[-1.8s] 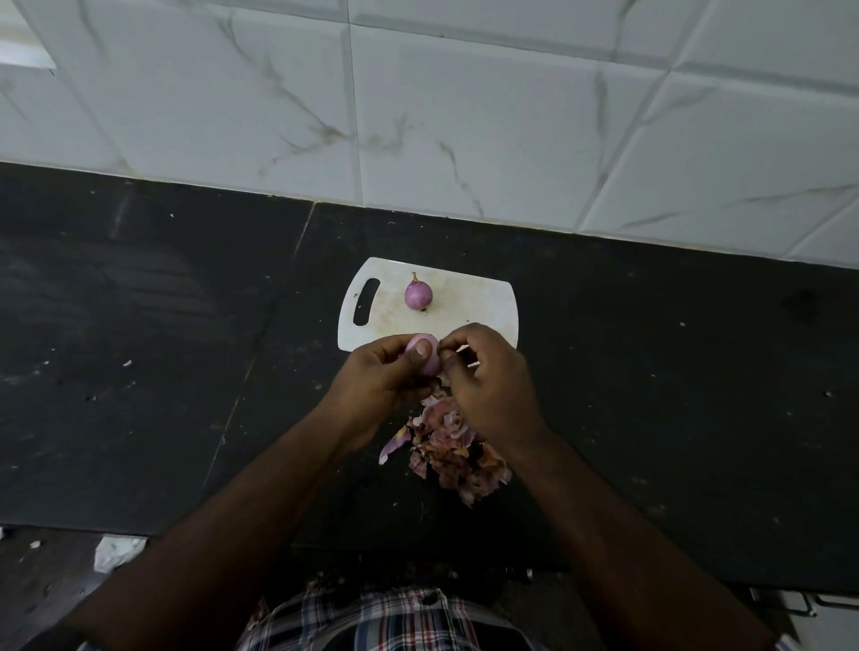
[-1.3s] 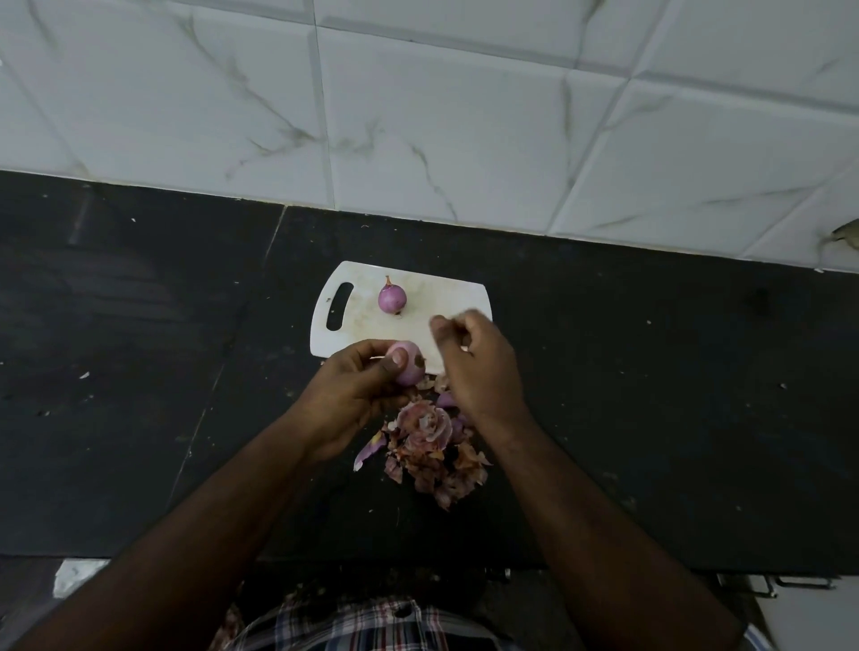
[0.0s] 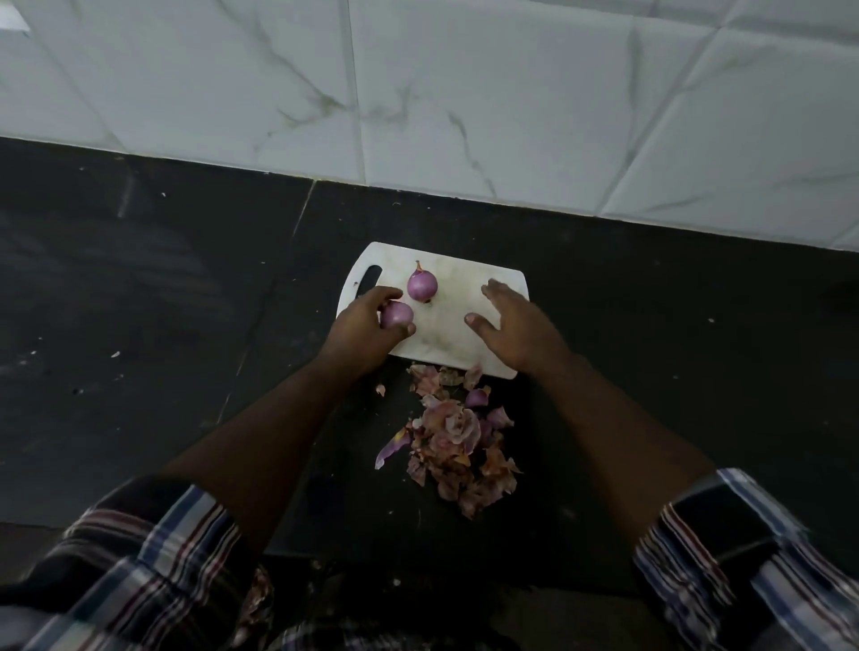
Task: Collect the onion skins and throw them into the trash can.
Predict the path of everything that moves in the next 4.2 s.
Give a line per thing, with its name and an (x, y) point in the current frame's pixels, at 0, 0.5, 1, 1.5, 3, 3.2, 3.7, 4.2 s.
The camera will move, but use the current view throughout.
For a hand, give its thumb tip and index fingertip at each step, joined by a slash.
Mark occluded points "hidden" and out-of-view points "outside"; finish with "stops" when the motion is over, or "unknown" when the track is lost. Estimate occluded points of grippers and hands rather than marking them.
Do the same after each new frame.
light purple onion: (396, 317) (393, 311) (400, 314) (406, 316) (481, 311) (488, 321) (513, 311) (513, 311)
bunch of onion skins: (455, 438) (455, 438) (455, 438) (455, 438) (455, 438) (455, 438) (431, 467) (439, 456)
left hand: (415, 325)/(402, 292) (410, 314)/(392, 292) (408, 317)/(400, 284) (413, 391)/(412, 364) (357, 330)/(367, 313) (372, 338)/(383, 327) (419, 405)/(422, 397) (403, 502)/(415, 391)
right hand: (470, 317)/(487, 287) (454, 311)/(468, 284) (458, 343)/(469, 310) (468, 400)/(486, 405) (479, 305)/(484, 293) (489, 316)/(493, 297) (427, 405)/(434, 395) (432, 537)/(484, 445)

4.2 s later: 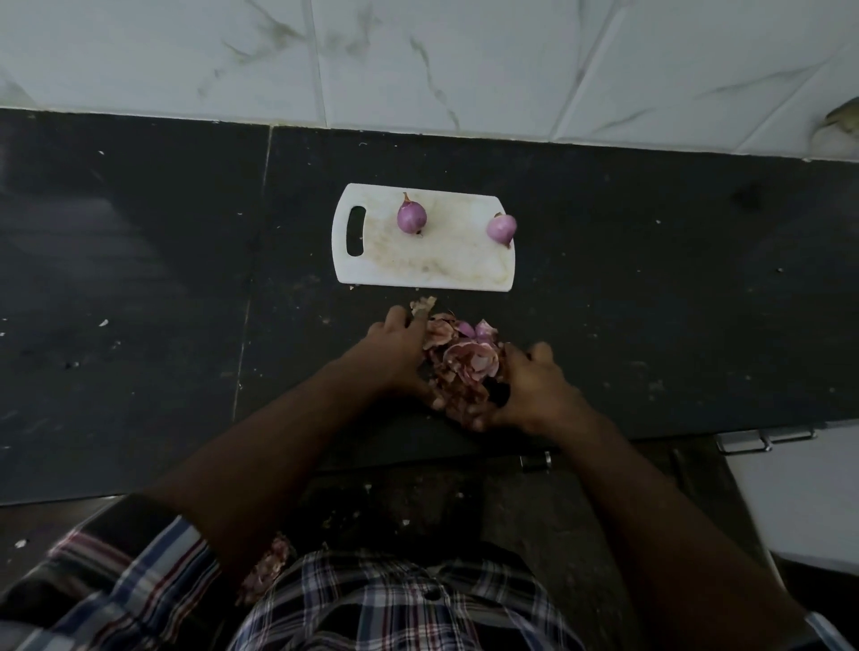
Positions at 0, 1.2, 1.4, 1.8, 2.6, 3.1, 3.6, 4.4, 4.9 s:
bunch of onion skins: (462, 364) (440, 356) (437, 362) (437, 350) (428, 332) (417, 317) (391, 324) (352, 334) (325, 331)
left hand: (440, 406)/(426, 312) (437, 405)/(422, 317) (439, 389)/(435, 336) (433, 354)/(435, 351) (424, 293)/(442, 313) (409, 283)/(437, 295) (422, 288)/(456, 282) (345, 308)/(358, 302) (321, 307)/(332, 298)
right hand: (472, 428)/(498, 349) (458, 399)/(436, 316) (455, 398)/(435, 336) (436, 367)/(433, 350) (416, 333)/(416, 318) (410, 315)/(405, 302) (415, 288)/(404, 295) (394, 348)/(411, 313) (424, 314)/(432, 293)

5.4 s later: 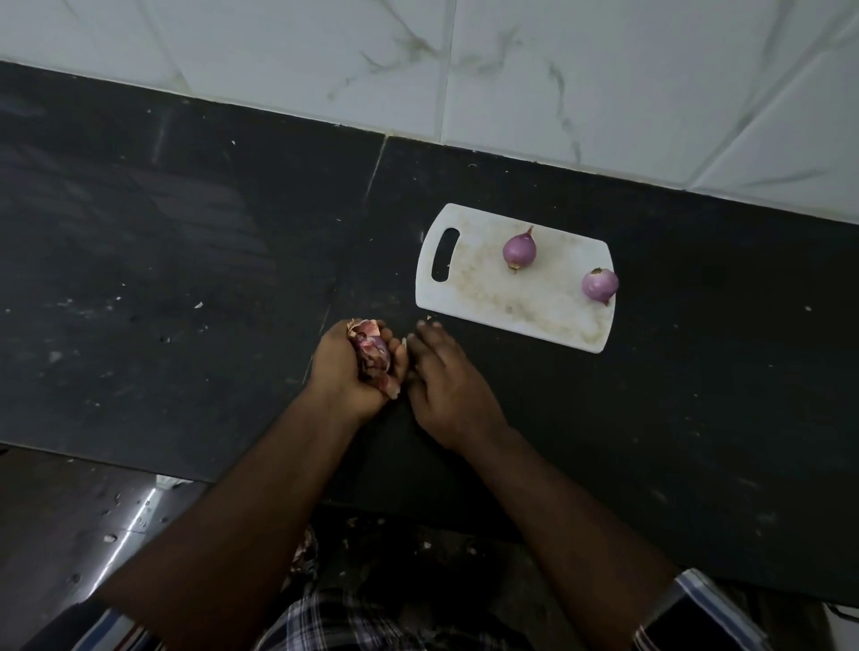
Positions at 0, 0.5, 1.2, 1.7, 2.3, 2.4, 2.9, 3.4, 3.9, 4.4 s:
bunch of onion skins: (372, 353) (361, 355) (358, 475) (403, 555) (411, 550) (405, 552) (390, 549) (371, 546) (339, 568) hidden
left hand: (375, 325)/(385, 322) (359, 328)/(373, 323) (351, 436)/(373, 438) (397, 523)/(417, 528) (404, 493)/(438, 498) (401, 492)/(441, 502) (389, 508)/(407, 517) (373, 507)/(387, 511) (359, 498)/(381, 519) (329, 523)/(349, 527)
right hand: (409, 373)/(414, 338) (447, 368)/(449, 340) (477, 422)/(479, 388) (412, 421)/(397, 399) (391, 451)/(368, 440) (381, 490)/(354, 485) (505, 379)/(511, 351) (447, 411)/(446, 377) (341, 544)/(314, 509) (304, 570)/(298, 542)

